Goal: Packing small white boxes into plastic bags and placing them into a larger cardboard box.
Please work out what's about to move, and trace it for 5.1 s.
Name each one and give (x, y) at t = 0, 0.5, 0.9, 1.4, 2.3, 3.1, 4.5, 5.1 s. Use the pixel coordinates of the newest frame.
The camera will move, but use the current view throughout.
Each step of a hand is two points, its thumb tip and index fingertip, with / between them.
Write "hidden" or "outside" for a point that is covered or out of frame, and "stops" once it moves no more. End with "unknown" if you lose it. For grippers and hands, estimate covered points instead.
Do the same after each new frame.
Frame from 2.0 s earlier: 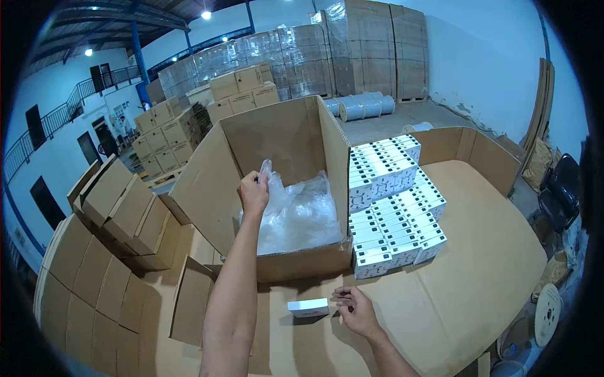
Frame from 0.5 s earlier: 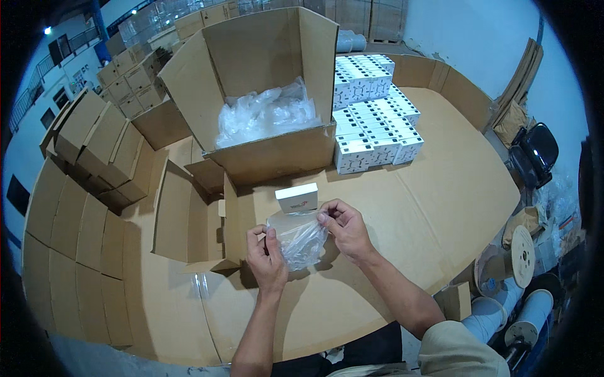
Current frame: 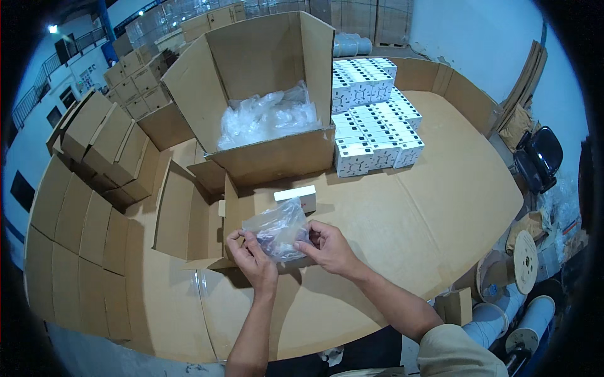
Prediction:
clear plastic bag: (278, 232) (292, 243) (303, 240) (310, 234) (296, 238) (297, 241) (316, 220) (300, 242)
left hand: (248, 232)/(247, 231) (257, 233)/(255, 231) (285, 235)/(270, 228) (302, 250)/(297, 232) (269, 227)/(275, 237) (271, 223)/(280, 234) (304, 245)/(302, 238) (278, 223)/(281, 223)
right hand: (294, 245)/(296, 236) (320, 258)/(315, 240) (320, 221)/(318, 215) (334, 208)/(337, 204) (316, 213)/(325, 203) (319, 208)/(317, 208) (343, 196)/(337, 199) (319, 215)/(316, 216)

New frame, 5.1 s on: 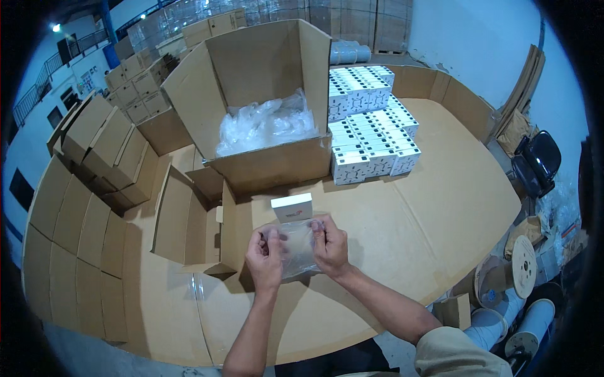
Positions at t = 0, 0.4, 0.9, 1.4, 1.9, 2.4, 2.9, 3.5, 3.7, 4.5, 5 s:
left hand: (275, 230)/(278, 229) (257, 230)/(266, 234) (278, 233)/(272, 228) (303, 247)/(290, 233) (302, 247)/(290, 234) (296, 244)/(286, 235) (296, 244)/(286, 235) (303, 256)/(291, 242) (307, 259)/(295, 244) (300, 256)/(292, 241) (304, 259)/(296, 241)
right hand: (315, 222)/(312, 223) (321, 213)/(315, 212) (308, 223)/(307, 225) (318, 217)/(318, 207) (309, 235)/(310, 225) (308, 246)/(309, 240) (304, 240)/(305, 229) (293, 243)/(293, 232) (292, 244)/(294, 238) (305, 226)/(305, 216) (302, 241)/(298, 231)

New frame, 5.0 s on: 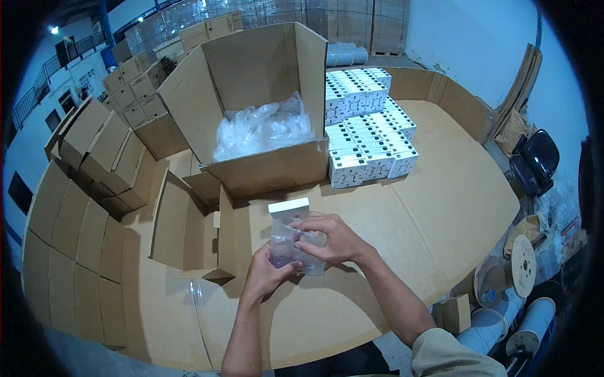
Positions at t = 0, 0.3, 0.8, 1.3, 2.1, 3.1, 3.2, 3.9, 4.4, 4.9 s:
clear plastic bag: (294, 246) (294, 243) (291, 240) (288, 239) (294, 243) (292, 245) (292, 246) (296, 240) (299, 237) (289, 230)
small white box: (289, 210) (289, 210) (289, 210) (289, 210) (307, 181) (297, 206) (298, 208) (294, 221) (298, 231) (291, 231)
left hand: (302, 264)/(294, 246) (297, 260)/(286, 245) (295, 258)/(285, 245) (293, 258)/(281, 244) (298, 261)/(288, 245) (295, 257)/(283, 240) (295, 258)/(284, 241) (299, 250)/(286, 233) (291, 234)/(288, 226) (274, 220)/(275, 216)
right hand: (300, 246)/(296, 236) (303, 234)/(303, 224) (321, 206)/(314, 197) (309, 214)/(301, 196) (324, 194)/(334, 184) (318, 204)/(325, 197) (318, 207)/(325, 198) (310, 206)/(315, 201) (309, 203)/(306, 199) (300, 217)/(297, 213)

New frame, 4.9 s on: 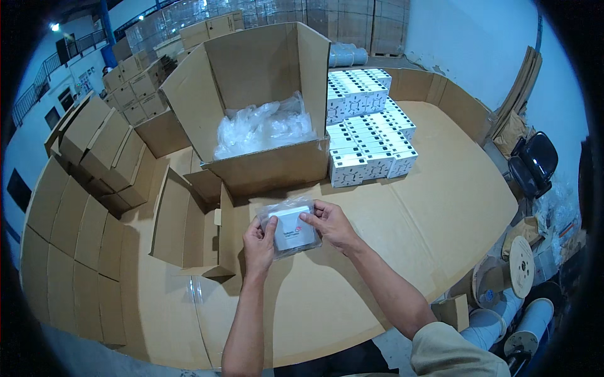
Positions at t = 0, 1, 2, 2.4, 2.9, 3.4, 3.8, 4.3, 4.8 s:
left hand: (275, 219)/(275, 214) (285, 224)/(277, 209) (276, 220)/(266, 216) (276, 220)/(265, 212) (278, 221)/(266, 212) (290, 237)/(282, 225) (285, 233)/(283, 220) (288, 229)/(277, 213) (291, 237)/(281, 224)
right hand: (300, 216)/(298, 211) (299, 224)/(295, 204) (306, 216)/(305, 197) (308, 228)/(300, 221) (304, 228)/(299, 216) (304, 227)/(301, 216) (303, 229)/(299, 216) (305, 227)/(299, 213) (301, 226)/(288, 213)

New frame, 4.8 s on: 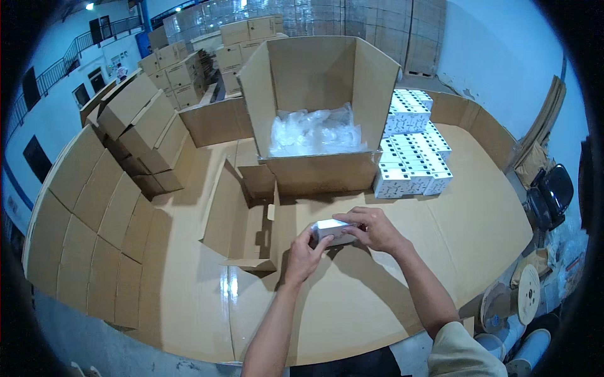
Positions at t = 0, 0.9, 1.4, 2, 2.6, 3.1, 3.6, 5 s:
clear plastic bag: (332, 232) (260, 168) (263, 175) (256, 182) (258, 190) stops
small white box: (334, 232) (264, 169) (264, 176) (257, 184) (260, 192) stops
left hand: (334, 239)/(325, 227) (316, 329)/(309, 308) (316, 328)/(310, 309) (313, 328)/(308, 310) (312, 327)/(307, 310) (333, 273)/(332, 250) (332, 242)/(329, 223) (332, 241)/(329, 222)
right hand: (347, 230)/(337, 216) (286, 172)/(285, 158) (280, 176)/(272, 164) (272, 181)/(261, 172) (284, 194)/(269, 183) (345, 205)/(335, 199) (398, 152)/(394, 137) (408, 143)/(408, 130)

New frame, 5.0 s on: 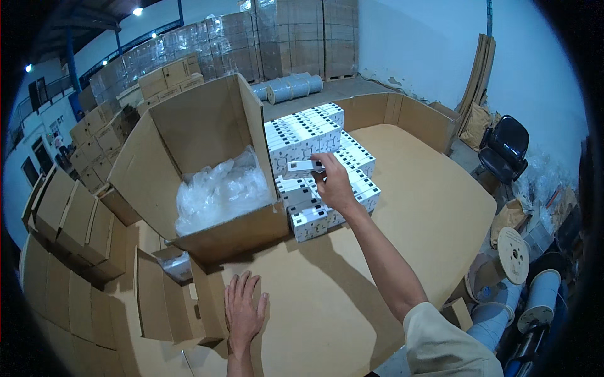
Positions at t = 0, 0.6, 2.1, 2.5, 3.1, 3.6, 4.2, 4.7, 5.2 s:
small white box: (304, 169) (295, 243) (258, 283) stops
clear plastic bag: hidden hidden hidden hidden hidden hidden (200, 182) (191, 172) (188, 165)
left hand: (265, 297)/(256, 279) (264, 302)/(254, 284) (248, 302)/(235, 281) (219, 251)/(214, 240) (203, 174)/(202, 171) (194, 173)/(192, 170) (196, 184)/(195, 183) (190, 173)/(185, 167) (184, 160)/(177, 159)
right hand: (317, 173)/(313, 160) (314, 247)/(308, 231) (287, 285)/(278, 266) (300, 277)/(288, 260) (301, 287)/(291, 271) stops

